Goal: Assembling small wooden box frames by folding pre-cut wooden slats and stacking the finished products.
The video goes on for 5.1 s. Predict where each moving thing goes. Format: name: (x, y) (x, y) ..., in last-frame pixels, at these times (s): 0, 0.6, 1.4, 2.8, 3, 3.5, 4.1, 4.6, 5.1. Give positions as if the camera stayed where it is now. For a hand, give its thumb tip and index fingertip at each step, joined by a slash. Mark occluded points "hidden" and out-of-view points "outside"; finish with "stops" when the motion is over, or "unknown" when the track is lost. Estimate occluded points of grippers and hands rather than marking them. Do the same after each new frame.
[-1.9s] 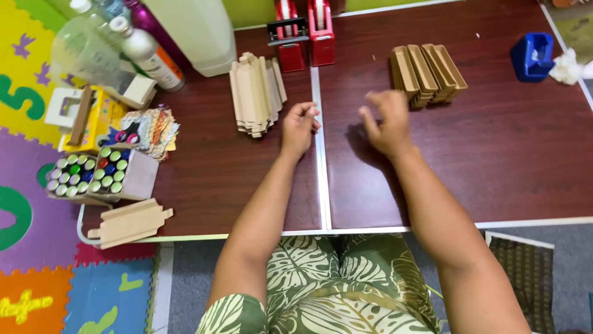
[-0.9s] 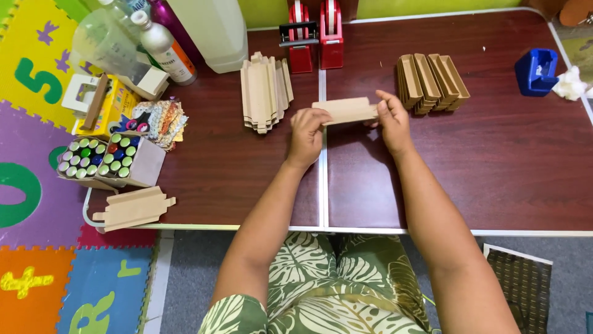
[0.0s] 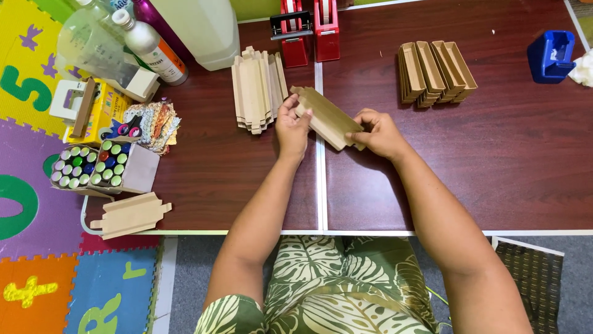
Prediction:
pre-cut brown cardboard tray blank: (327, 118) (314, 112) (338, 128) (339, 123) (336, 122) (333, 120) (334, 116) (333, 120) (334, 104)
left hand: (310, 110)/(293, 93) (294, 103)/(279, 94) (324, 115)/(314, 98) (338, 121)/(336, 121) (335, 118)/(333, 119) (331, 117)/(328, 116) (339, 120)/(332, 121) (323, 109)/(322, 115) (324, 109)/(320, 117)
right hand: (347, 140)/(347, 132) (350, 137)/(360, 143) (347, 138)/(347, 122) (346, 129)/(345, 120) (344, 132)/(344, 121) (345, 132)/(348, 107) (346, 135)/(347, 121) (344, 141)/(344, 130) (354, 121)/(359, 109)

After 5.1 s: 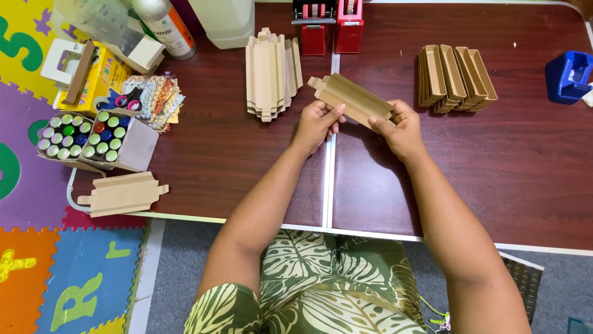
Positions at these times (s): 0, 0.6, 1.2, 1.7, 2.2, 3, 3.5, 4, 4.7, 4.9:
pre-cut brown cardboard tray blank: (354, 100) (347, 100) (351, 113) (346, 118) (345, 120) (336, 120) (333, 118) (340, 126) (348, 135) (353, 141)
left hand: (343, 104)/(337, 112) (337, 100)/(332, 106) (344, 110)/(342, 116) (345, 106)/(341, 107) (348, 112)/(343, 110) (343, 106)/(336, 100) (339, 102)/(330, 98) (351, 113)/(342, 109) (348, 115)/(344, 113) (352, 124)/(351, 120)
right hand: (370, 120)/(377, 108) (361, 125)/(366, 114) (368, 119)/(372, 99) (362, 124)/(361, 111) (364, 120)/(363, 111) (357, 126)/(358, 120) (360, 124)/(365, 129) (358, 130)/(362, 130) (356, 126)/(361, 128) (359, 125)/(363, 129)

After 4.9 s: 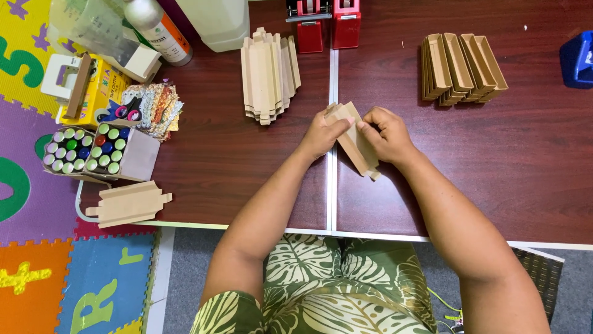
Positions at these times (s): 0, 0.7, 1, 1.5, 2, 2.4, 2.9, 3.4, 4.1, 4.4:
pre-cut brown cardboard tray blank: (354, 140) (365, 150) (363, 149) (351, 115) (348, 118) (345, 125) (354, 134) (335, 123) (346, 131) (351, 134)
left hand: (352, 123)/(351, 119) (358, 136)/(359, 131) (359, 135)/(358, 128) (341, 113)/(339, 110) (344, 110)/(338, 103) (344, 106)/(339, 105) (357, 118)/(350, 115) (334, 100)/(321, 102) (341, 104)/(333, 104) (344, 108)/(339, 107)
right hand: (360, 123)/(365, 128) (361, 117)/(363, 121) (363, 117)/(368, 125) (368, 115)/(370, 108) (367, 119)/(358, 115) (359, 124)/(349, 115) (356, 123)/(359, 125) (352, 124)/(359, 131) (356, 126)/(358, 126) (357, 126)/(357, 123)

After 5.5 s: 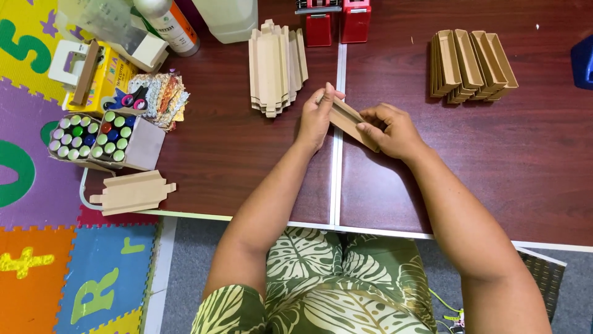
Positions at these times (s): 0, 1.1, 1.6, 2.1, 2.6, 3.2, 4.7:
pre-cut brown cardboard tray blank: (350, 122) (360, 118) (354, 119) (348, 120) (352, 125) (339, 115) (349, 108)
left hand: (330, 85)/(342, 97) (344, 102)/(341, 99) (339, 98)/(346, 108) (351, 100)/(347, 105) (357, 110)/(348, 109) (342, 99)/(334, 95) (324, 89)/(349, 113)
right hand: (360, 124)/(361, 112) (367, 118)/(372, 109) (366, 122)/(360, 108) (361, 120)/(353, 107) (359, 123)/(366, 126) (358, 126)/(362, 132) (365, 119)/(364, 100)

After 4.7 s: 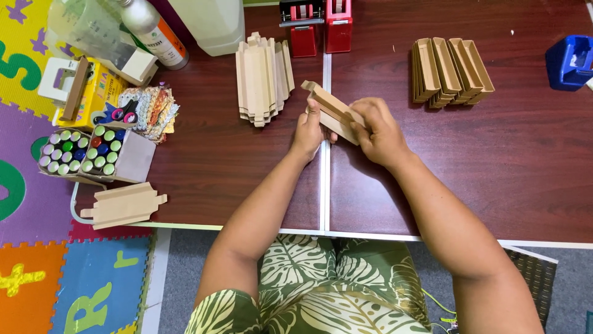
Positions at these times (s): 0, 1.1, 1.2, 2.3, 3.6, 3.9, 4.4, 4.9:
left hand: (310, 96)/(336, 119) (331, 117)/(338, 116) (334, 116)/(341, 110) (338, 106)/(332, 117) (311, 92)/(310, 100) (327, 98)/(323, 101) (341, 108)/(328, 103) (332, 111)/(327, 106)
right hand: (352, 123)/(350, 106) (355, 130)/(349, 124) (354, 129)/(349, 124) (343, 133)/(346, 129) (342, 132)/(342, 129) (354, 117)/(347, 118) (348, 124)/(350, 114) (353, 121)/(351, 107)

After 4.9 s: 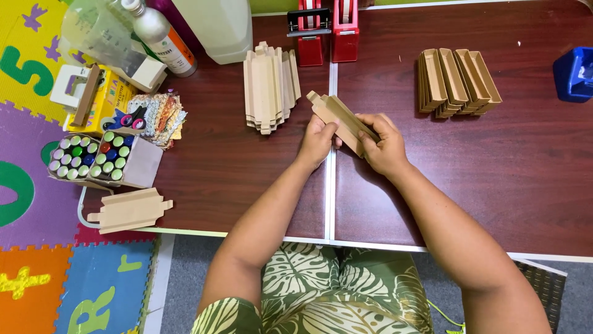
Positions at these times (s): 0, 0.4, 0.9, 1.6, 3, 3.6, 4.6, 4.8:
pre-cut brown cardboard tray blank: (344, 123) (343, 126) (337, 122) (337, 128) (341, 123) (340, 120) (326, 108) (328, 109)
left hand: (338, 121)/(333, 116) (331, 112)/(337, 120) (330, 110)/(339, 124) (340, 114)/(342, 129) (341, 119)/(348, 111) (344, 120)/(346, 113) (330, 110)/(334, 104) (330, 110)/(335, 105)
right hand: (360, 131)/(357, 117) (364, 132)/(353, 117) (351, 138)/(346, 116) (344, 146)/(342, 123) (353, 139)/(351, 135) (349, 140)/(347, 127) (362, 129)/(365, 124) (362, 131)/(365, 127)

